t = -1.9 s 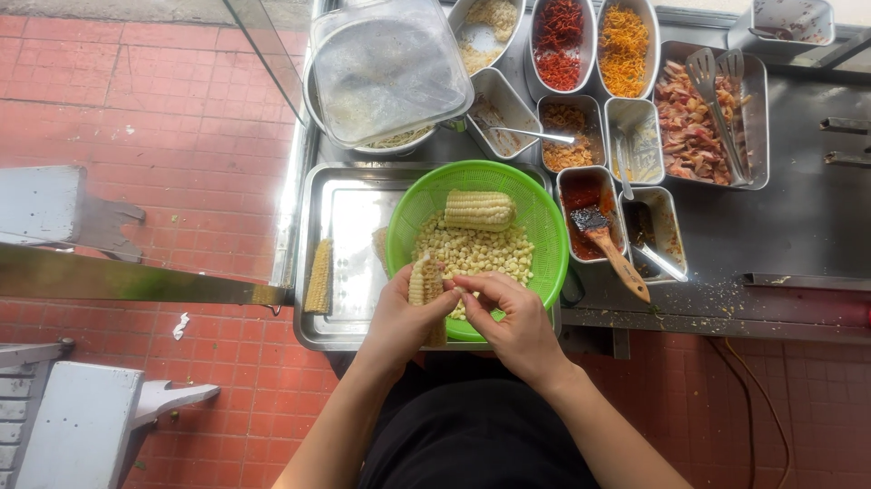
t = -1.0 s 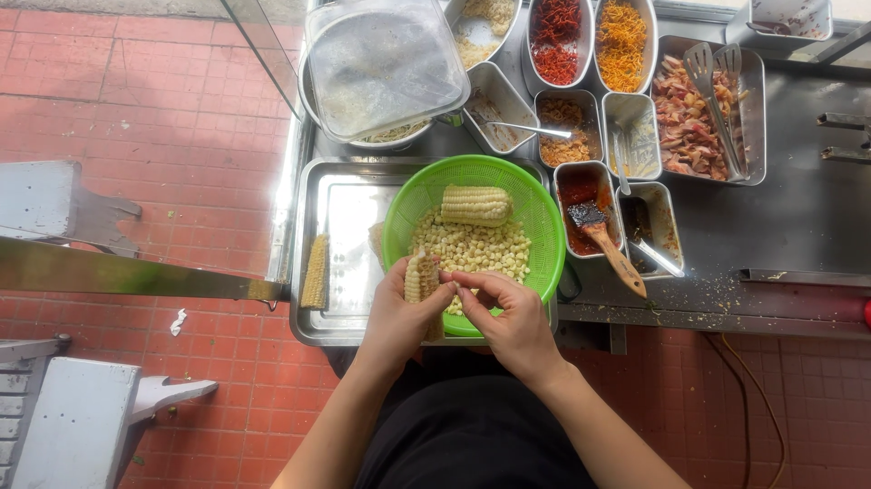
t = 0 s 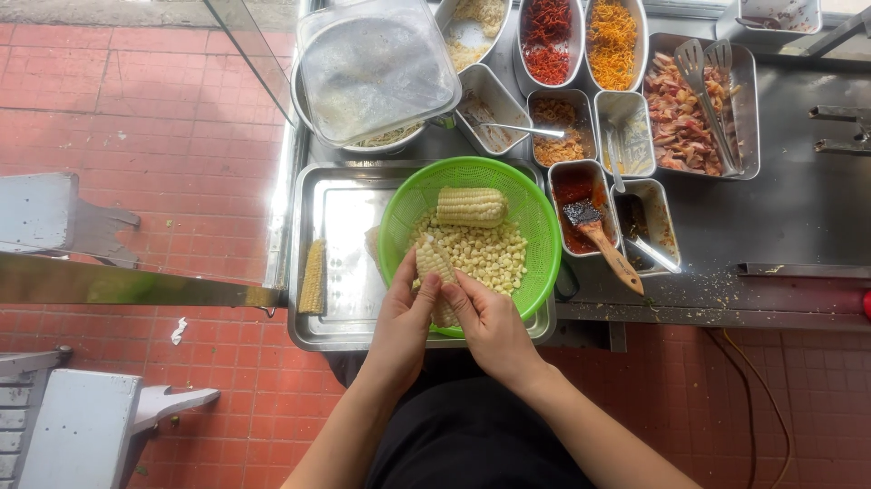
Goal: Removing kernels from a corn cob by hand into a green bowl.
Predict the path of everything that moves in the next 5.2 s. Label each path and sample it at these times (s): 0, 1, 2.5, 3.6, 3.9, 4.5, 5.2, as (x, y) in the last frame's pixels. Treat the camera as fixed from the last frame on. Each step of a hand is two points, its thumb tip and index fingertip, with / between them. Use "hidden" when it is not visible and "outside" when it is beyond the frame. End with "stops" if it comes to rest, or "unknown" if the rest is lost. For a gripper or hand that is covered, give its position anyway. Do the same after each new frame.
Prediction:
partly shelled corn cob: (437, 280) (442, 283) (423, 296) (424, 295) (421, 292) (426, 297) (425, 300)
left hand: (433, 275)/(425, 243) (439, 280)/(428, 244) (445, 283)/(437, 265) (444, 280)/(439, 266) (440, 282)/(434, 263) (448, 275)/(447, 264) (447, 279)/(442, 263)
right hand: (448, 289)/(445, 272) (455, 286)/(453, 266) (458, 292)/(453, 276) (461, 285)/(453, 279) (466, 283)/(466, 252) (469, 283)/(472, 250) (468, 286)/(469, 257)

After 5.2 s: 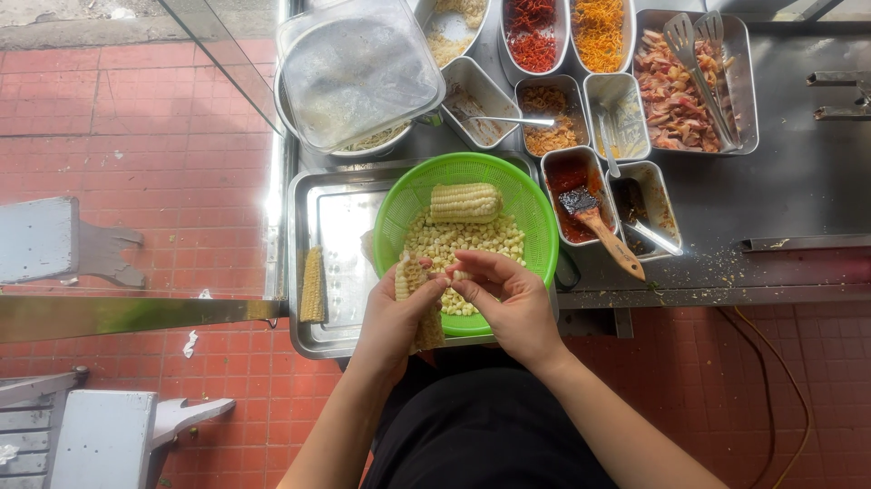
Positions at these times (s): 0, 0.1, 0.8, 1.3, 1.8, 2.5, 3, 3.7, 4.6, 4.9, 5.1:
right hand: (459, 285)/(459, 256) (465, 281)/(464, 250) (460, 282)/(452, 258) (460, 286)/(450, 278) (450, 290)/(451, 280) (463, 275)/(454, 261) (455, 292)/(455, 258) (446, 295)/(440, 267) (450, 299)/(443, 284) (471, 276)/(465, 254) (467, 281)/(464, 275)

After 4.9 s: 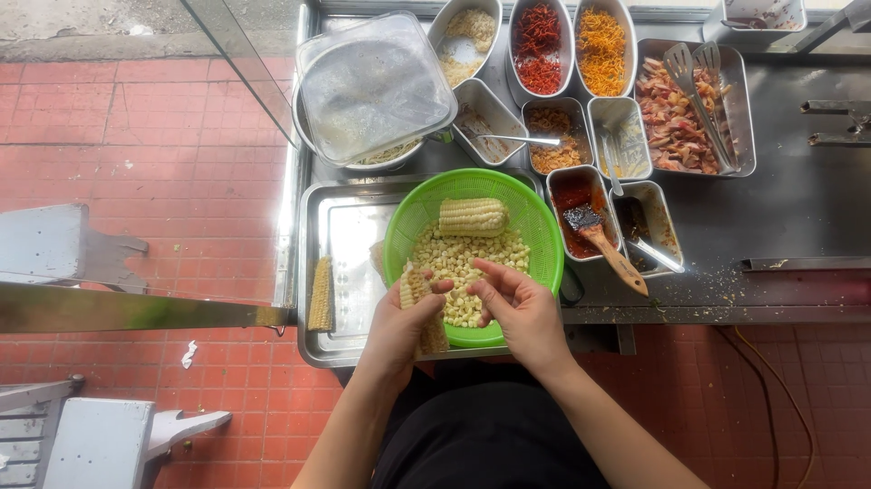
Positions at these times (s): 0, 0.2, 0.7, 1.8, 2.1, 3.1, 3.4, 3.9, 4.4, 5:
partly shelled corn cob: (423, 308) (424, 309) (429, 291) (459, 293) (459, 292) (428, 311) (430, 313) (436, 318) (434, 290) (440, 283)
left hand: (438, 296)/(433, 274) (441, 289)/(437, 275) (409, 277)/(428, 254) (453, 289)/(444, 254) (452, 288)/(445, 256) (449, 281)/(441, 270) (448, 284)/(447, 275) (458, 295)/(452, 284) (422, 275)/(432, 251) (438, 277)/(429, 245)
right hand: (479, 285)/(472, 264) (474, 290)/(471, 285) (476, 279)/(467, 289) (478, 267)/(455, 267) (470, 276)/(458, 262) (461, 294)/(465, 271) (459, 297)/(473, 285) (461, 307)/(472, 301) (480, 276)/(471, 276) (460, 299)/(460, 280)

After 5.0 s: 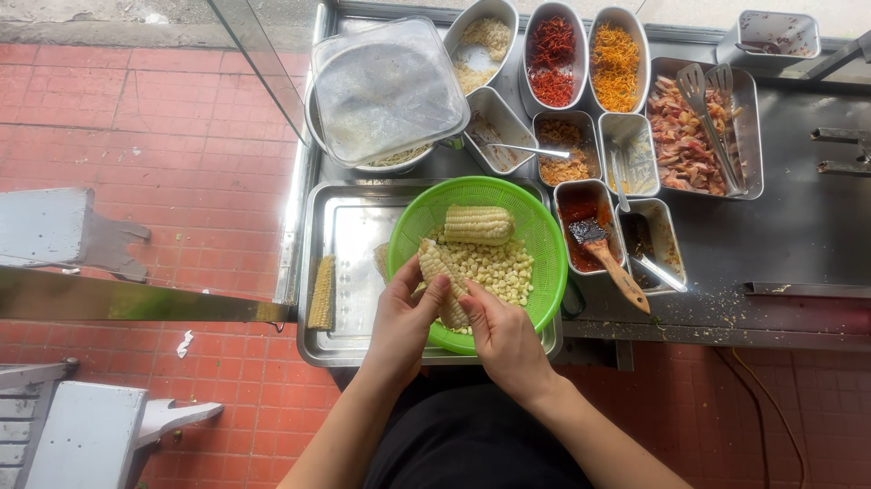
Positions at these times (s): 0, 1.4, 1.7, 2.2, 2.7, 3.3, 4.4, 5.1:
partly shelled corn cob: (445, 284) (437, 290) (433, 301) (414, 307) (406, 321) (423, 320) stops
left hand: (443, 278)/(436, 246) (428, 276)/(429, 258) (443, 281)/(442, 270) (435, 285)/(431, 276) (429, 294)/(428, 292) (448, 306)/(444, 299) (454, 299)/(442, 287) (455, 297)/(444, 280)
right hand: (465, 301)/(465, 282) (476, 281)/(468, 284) (480, 283)/(457, 286) (484, 288)/(481, 279) (454, 301)/(462, 292) (460, 311)/(458, 297) (462, 310)/(456, 293) (468, 303)/(466, 275)

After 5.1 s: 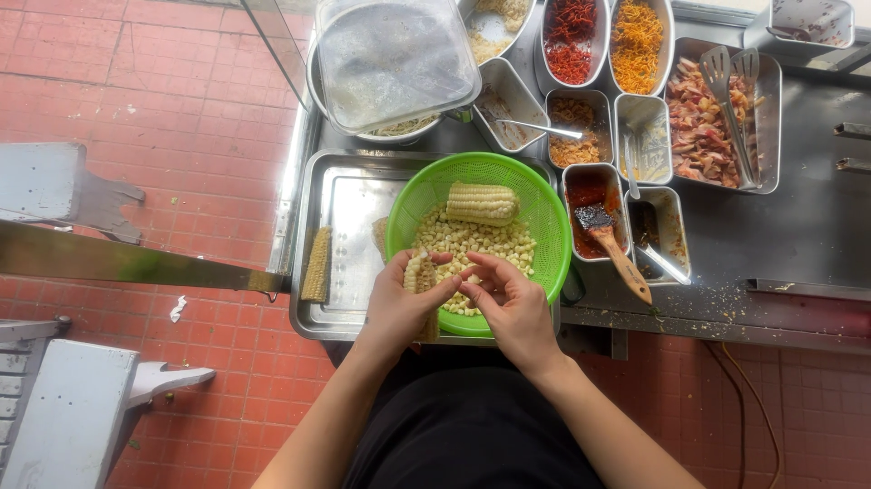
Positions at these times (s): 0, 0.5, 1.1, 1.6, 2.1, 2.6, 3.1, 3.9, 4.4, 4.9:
partly shelled corn cob: (422, 296) (427, 307) (425, 305) (426, 307) (429, 307) (410, 292) (382, 291) (409, 305) (374, 296) (387, 303)
left hand: (454, 279)/(443, 261) (454, 281)/(452, 277) (452, 285)/(449, 275) (452, 286)/(451, 278) (457, 286)/(452, 272) (433, 271)/(426, 254) (400, 268)/(394, 250) (436, 284)/(429, 262) (397, 267)/(387, 253) (409, 278)/(401, 263)
right hand: (467, 286)/(467, 257) (463, 295)/(459, 273) (462, 300)/(459, 279) (461, 301)/(460, 280) (472, 292)/(466, 280) (520, 261)/(516, 239) (452, 286)/(454, 277) (466, 284)/(471, 275) (441, 282)/(442, 273) (433, 280)/(438, 278)

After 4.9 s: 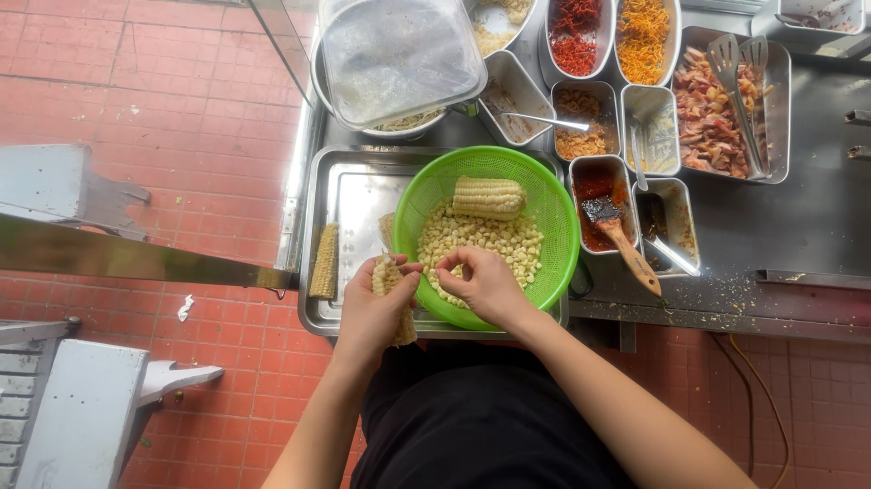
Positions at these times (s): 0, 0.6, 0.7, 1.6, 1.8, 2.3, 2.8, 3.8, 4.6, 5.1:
partly shelled corn cob: (393, 299) (412, 294) (413, 294) (429, 276) (433, 264) (445, 258) (418, 280) (426, 268) (412, 257) (472, 294)
left hand: (415, 274)/(407, 259) (439, 271)/(428, 258) (440, 272)/(429, 257) (451, 270)/(439, 251) (456, 259)/(442, 241) (471, 257)/(461, 239) (441, 266)/(431, 249) (448, 244)/(447, 243) (395, 246)/(410, 236) (461, 297)/(450, 259)
right hand: (439, 276)/(444, 274) (459, 277)/(448, 271) (459, 276)/(449, 274) (459, 267)/(452, 269) (462, 256)/(452, 258) (476, 258)/(473, 257) (481, 248)/(475, 247) (539, 290)/(540, 290) (596, 332)/(593, 323) (526, 302)/(507, 283)

